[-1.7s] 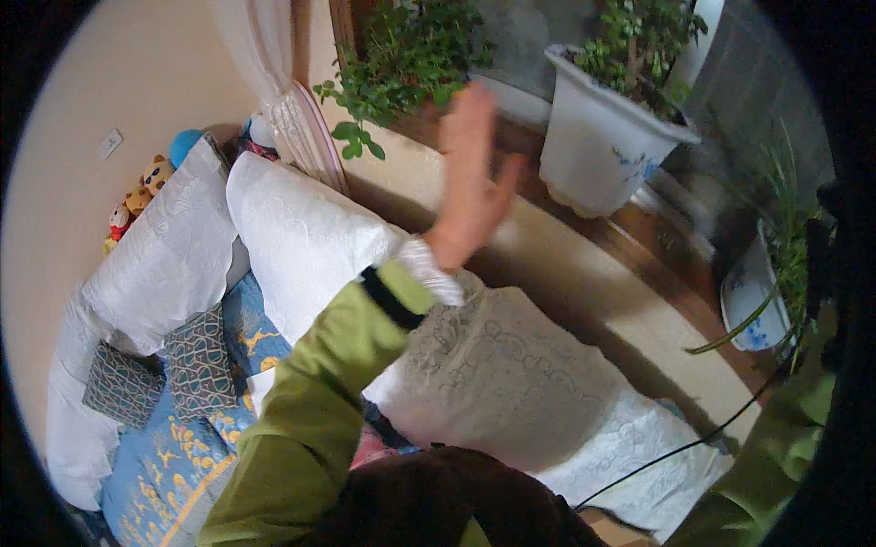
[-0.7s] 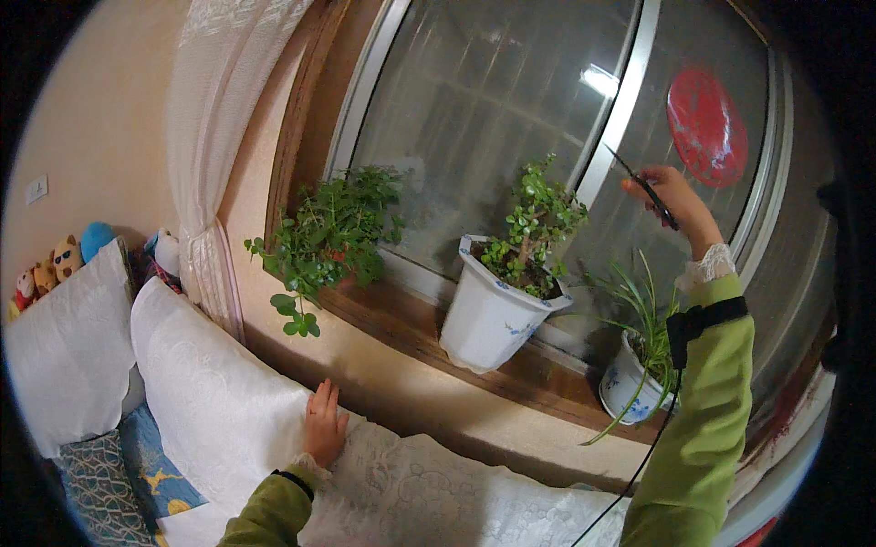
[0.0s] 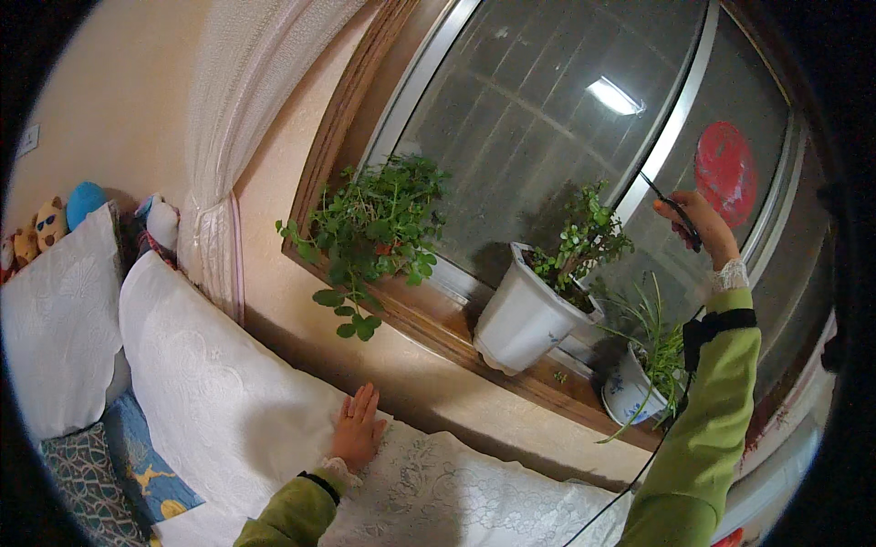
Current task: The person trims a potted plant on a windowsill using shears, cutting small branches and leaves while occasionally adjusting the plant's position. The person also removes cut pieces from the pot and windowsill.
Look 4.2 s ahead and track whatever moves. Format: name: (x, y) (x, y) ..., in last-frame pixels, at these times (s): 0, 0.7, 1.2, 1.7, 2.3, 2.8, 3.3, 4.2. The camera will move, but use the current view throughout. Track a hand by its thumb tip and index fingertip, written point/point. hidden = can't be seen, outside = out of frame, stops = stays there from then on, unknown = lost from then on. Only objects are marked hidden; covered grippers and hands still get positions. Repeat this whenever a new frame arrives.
black scissors: (676, 209) (665, 222) (648, 219) (637, 214) (628, 210) (637, 204) (625, 205) (617, 204)
left hand: (384, 424)/(375, 393) (385, 427)/(381, 398) (373, 420)/(370, 395) (365, 416)/(362, 393) (365, 414)/(363, 394) (368, 416)/(368, 395) (364, 417)/(365, 394) (372, 415)/(371, 393)
right hand: (655, 202)/(668, 217) (647, 217)/(667, 230) (629, 216)/(656, 230) (619, 216)/(636, 226) (610, 211)/(622, 221) (618, 205)/(629, 218) (606, 209)/(620, 218) (598, 205)/(622, 220)

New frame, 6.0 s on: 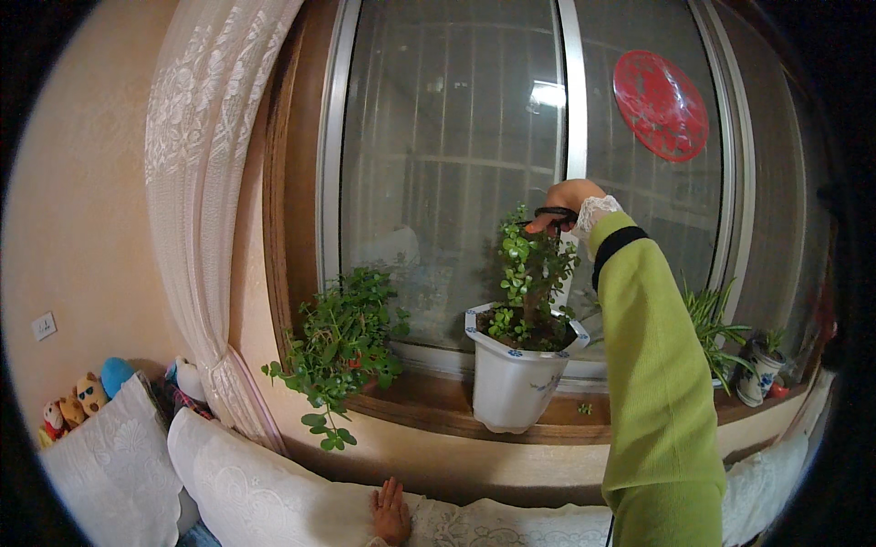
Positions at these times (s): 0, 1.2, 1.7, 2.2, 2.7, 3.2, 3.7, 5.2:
black scissors: (547, 213) (559, 215) (580, 203) (553, 216) (578, 197) (569, 197) (569, 196) (550, 200)
right hand: (527, 233)/(554, 229) (544, 230)/(572, 224) (563, 223)/(578, 213) (540, 235)/(556, 212) (567, 218)/(579, 201) (565, 215)/(575, 200) (556, 217)/(566, 201) (556, 208)/(551, 194)

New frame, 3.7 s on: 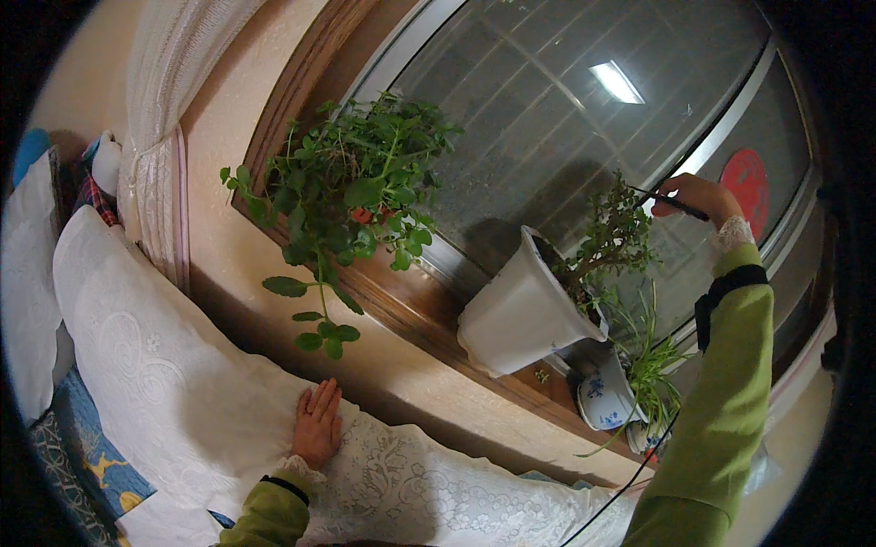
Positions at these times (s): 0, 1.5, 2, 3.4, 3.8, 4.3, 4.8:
black scissors: (669, 202) (655, 192) (676, 197) (669, 199) (675, 202) (677, 207) (665, 204)
left hand: (335, 418)/(336, 391) (335, 415)/(334, 390) (333, 420)/(334, 392) (339, 421)/(336, 397) (338, 421)/(336, 400) (330, 409)/(330, 392) (321, 406)/(322, 385)
right hand: (652, 210)/(658, 201) (656, 202)/(658, 188) (663, 206)/(674, 194) (652, 202)/(666, 212) (660, 207)/(673, 215) (664, 214)/(674, 223) (649, 218)/(657, 218)

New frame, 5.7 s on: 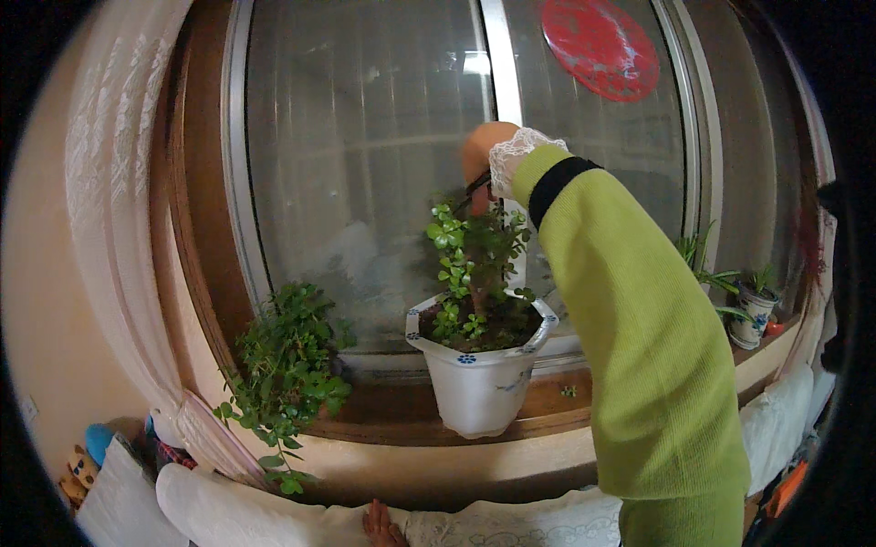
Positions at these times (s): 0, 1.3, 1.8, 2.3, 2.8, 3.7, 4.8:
black scissors: (476, 186) (567, 113) (625, 141) (651, 429) (590, 459) (479, 303) (464, 302)
left hand: (393, 519)/(383, 501) (402, 522)/(391, 505) (407, 523)/(397, 503) (390, 524)/(383, 504) (401, 527)/(394, 509) (418, 530)/(413, 511) (417, 531)/(411, 513)
right hand: (479, 215)/(492, 190) (547, 124)/(560, 117) (605, 117)/(617, 139) (606, 432)/(622, 405) (585, 451)/(568, 468) (472, 263)/(454, 301) (456, 264)/(438, 301)

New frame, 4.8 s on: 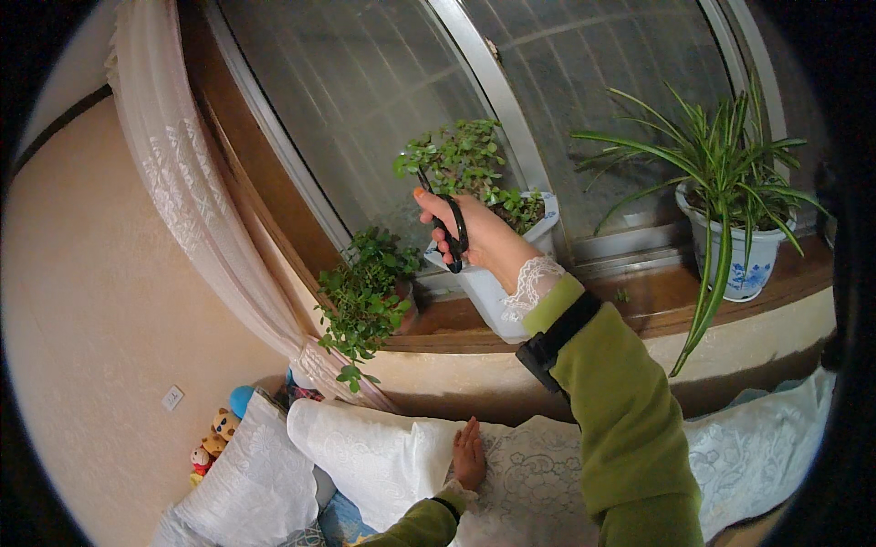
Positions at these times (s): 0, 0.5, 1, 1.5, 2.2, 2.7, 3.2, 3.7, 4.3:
black scissors: (442, 216) (438, 212) (439, 213) (450, 215) (449, 212) (451, 202) (461, 199) (510, 255) (630, 441)
right hand: (415, 189)/(425, 220) (408, 180)/(420, 214) (406, 181)/(421, 212) (417, 186)/(433, 216) (411, 185)/(433, 213) (411, 181)/(435, 208) (419, 192)/(449, 204) (483, 235)/(506, 263) (632, 423)/(619, 438)

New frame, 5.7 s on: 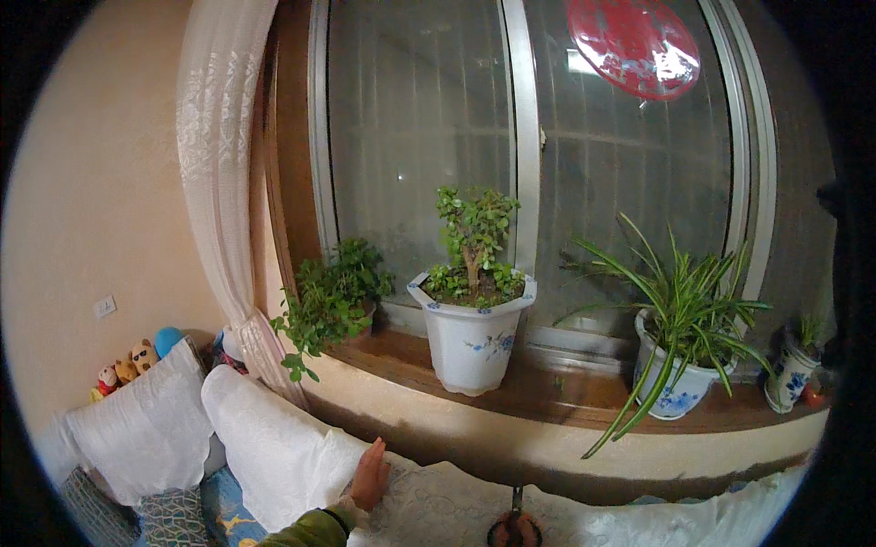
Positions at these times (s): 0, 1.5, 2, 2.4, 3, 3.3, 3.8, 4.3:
black scissors: (516, 520) (536, 181) (526, 162) (518, 169) (518, 169) (517, 173) (510, 175) (509, 173)
left hand: (388, 469)/(383, 445) (413, 459)/(410, 443) stops
right hand: (508, 508)/(497, 507) (535, 200)/(534, 167) (530, 169)/(521, 148) (522, 179)/(513, 158) (523, 180)/(512, 158) (521, 184)/(512, 162) (511, 190)/(506, 165) (510, 186)/(503, 159)

